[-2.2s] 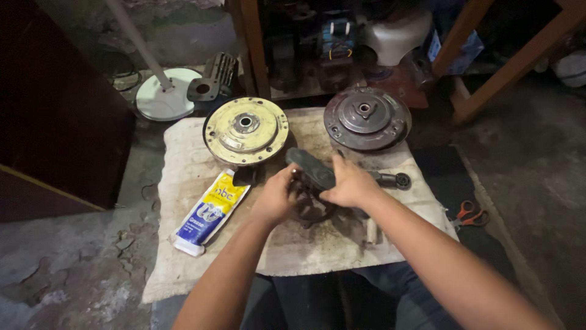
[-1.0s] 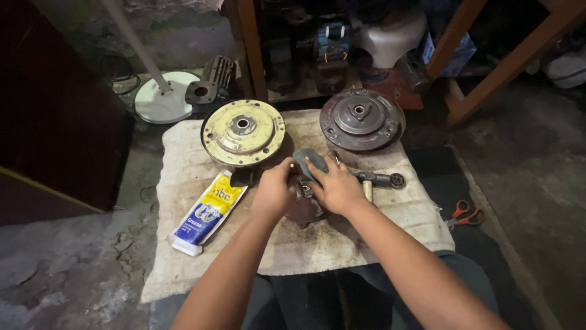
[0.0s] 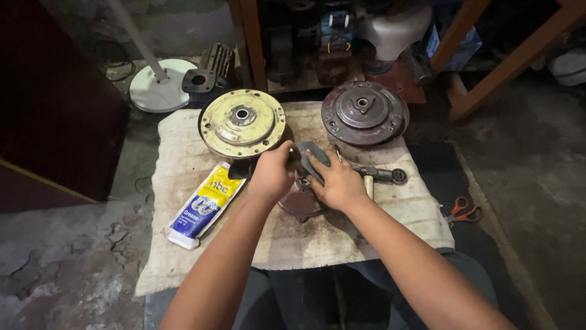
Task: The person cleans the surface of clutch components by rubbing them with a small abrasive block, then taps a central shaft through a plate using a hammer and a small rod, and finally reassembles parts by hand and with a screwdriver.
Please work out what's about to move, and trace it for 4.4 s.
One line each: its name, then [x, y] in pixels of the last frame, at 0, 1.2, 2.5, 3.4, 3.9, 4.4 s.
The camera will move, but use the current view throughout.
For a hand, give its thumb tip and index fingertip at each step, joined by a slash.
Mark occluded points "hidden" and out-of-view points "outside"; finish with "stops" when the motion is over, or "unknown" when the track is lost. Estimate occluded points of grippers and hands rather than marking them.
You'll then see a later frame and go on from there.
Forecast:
dark grey abrasive block: [317, 162] [310, 161] [313, 163] [313, 163] [328, 149] [311, 150]
thin metal rod: [291, 153] [289, 161] [295, 160] [293, 165] [290, 163] [291, 150]
left hand: [295, 165]/[295, 154] [292, 179]/[294, 153] [295, 176]/[295, 149] [293, 173]/[292, 163] [289, 177]/[289, 162] [295, 163]/[292, 151]
right hand: [311, 181]/[308, 154] [306, 171]/[309, 147] [316, 205]/[314, 156] [323, 189]/[317, 151] [345, 180]/[340, 137] [316, 189]/[322, 135]

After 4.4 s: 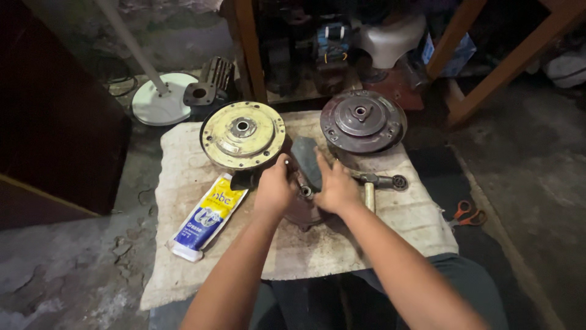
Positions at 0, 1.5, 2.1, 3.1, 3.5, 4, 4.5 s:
dark grey abrasive block: [309, 161] [314, 159] [310, 162] [300, 172] stops
thin metal rod: [287, 165] [242, 202] stops
left hand: [294, 175]/[290, 164] [306, 205]/[297, 183] [306, 204]/[295, 184] [299, 203]/[282, 174] [294, 197]/[283, 184] stops
right hand: [315, 200]/[319, 147] [318, 197]/[326, 145] [320, 199]/[321, 151] [312, 208]/[314, 157] [315, 207]/[313, 159] [316, 213]/[314, 162] [316, 211]/[313, 161]

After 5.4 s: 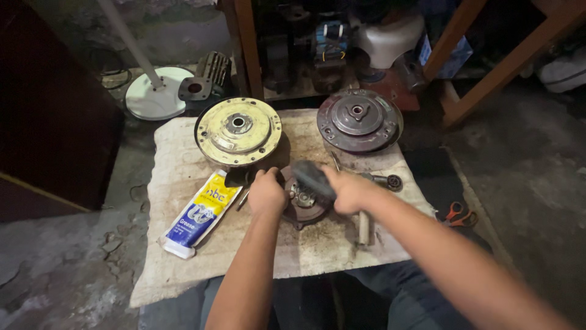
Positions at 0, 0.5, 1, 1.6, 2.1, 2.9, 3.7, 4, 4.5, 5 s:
dark grey abrasive block: [316, 180] [334, 165] [330, 157] [330, 157] [330, 157] [321, 156] [313, 168] [306, 175] [321, 182] [299, 190]
small metal bearing ring: [305, 197] [305, 197] [318, 192] [314, 212] [311, 211] [311, 211] hidden hidden hidden hidden
left hand: [290, 196]/[278, 172] [292, 196]/[276, 171] [293, 196]/[276, 170] [294, 195]/[276, 170] [288, 185]/[280, 174] [308, 203]/[280, 171] [297, 220]/[279, 172] [294, 219]/[271, 175] [295, 220]/[265, 174] [293, 221]/[266, 175]
right hand: [339, 204]/[321, 165] [310, 203]/[306, 176] [317, 191]/[324, 183] [317, 204]/[318, 197] [320, 197]/[305, 185] [336, 178]/[328, 155] [310, 186]/[325, 157] [309, 193]/[317, 164] [325, 203]/[328, 171] [304, 213]/[304, 176]

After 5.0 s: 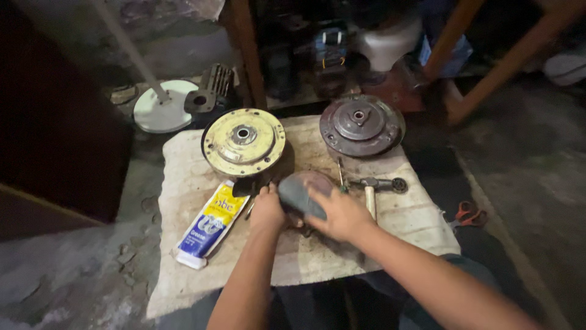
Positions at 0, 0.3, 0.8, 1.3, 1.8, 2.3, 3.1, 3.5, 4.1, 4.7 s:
dark grey abrasive block: [302, 198] [310, 187] [299, 190] [297, 191] [299, 194] [321, 198] [305, 169] [322, 156] [317, 151] [316, 159]
wooden-handled hammer: [370, 202] [370, 202] [370, 202] [370, 202] [370, 202] [370, 202] [370, 202] [370, 202] [370, 202] [384, 217]
left hand: [298, 229]/[269, 183] [301, 226]/[270, 183] [299, 227]/[270, 185] [298, 224]/[273, 188] [298, 228]/[271, 184] [299, 228]/[273, 193] [303, 223]/[276, 178] [302, 227]/[288, 179] stops
right hand: [308, 221]/[306, 184] [314, 208]/[317, 174] [300, 212]/[311, 174] [300, 214]/[309, 178] [303, 220]/[306, 180] [324, 225]/[325, 185] [296, 190]/[307, 156] [313, 176]/[336, 148] [327, 173]/[323, 158] [344, 211]/[350, 174]

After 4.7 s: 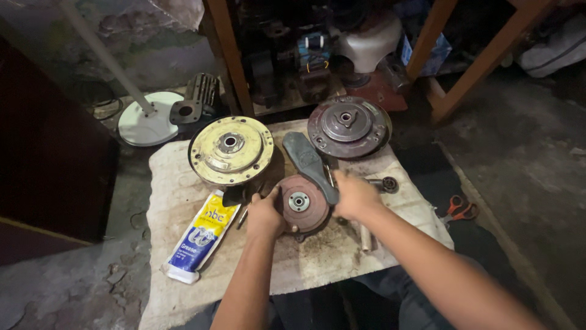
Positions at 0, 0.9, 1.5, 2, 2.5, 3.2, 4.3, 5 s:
wooden-handled hammer: [364, 218] [306, 194] [289, 203] [293, 194] [293, 209] [286, 197] [289, 205] [283, 184]
right hand: [336, 213]/[339, 175] [319, 199]/[324, 194] [312, 204]/[312, 194] [317, 198]/[323, 200] [318, 214]/[327, 213] [322, 202]/[322, 188] [318, 204]/[329, 203] [322, 185]/[328, 182]

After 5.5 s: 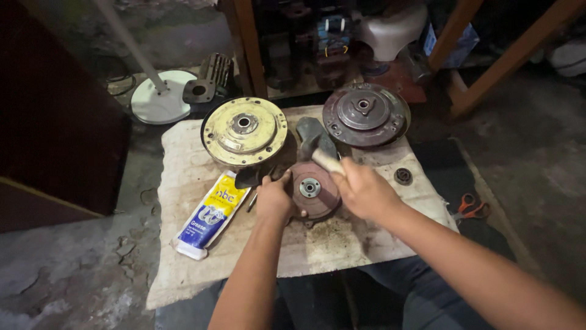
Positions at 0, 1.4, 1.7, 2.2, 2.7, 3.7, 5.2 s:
wooden-handled hammer: [326, 160] [334, 188] [331, 173] [337, 181] [328, 200] [333, 158] [326, 192]
right hand: [335, 176]/[344, 175] [335, 208]/[341, 203] [342, 196]/[338, 197] [347, 200]/[348, 198] [336, 210]/[339, 211] [347, 180]/[344, 187] [334, 206]/[343, 211]

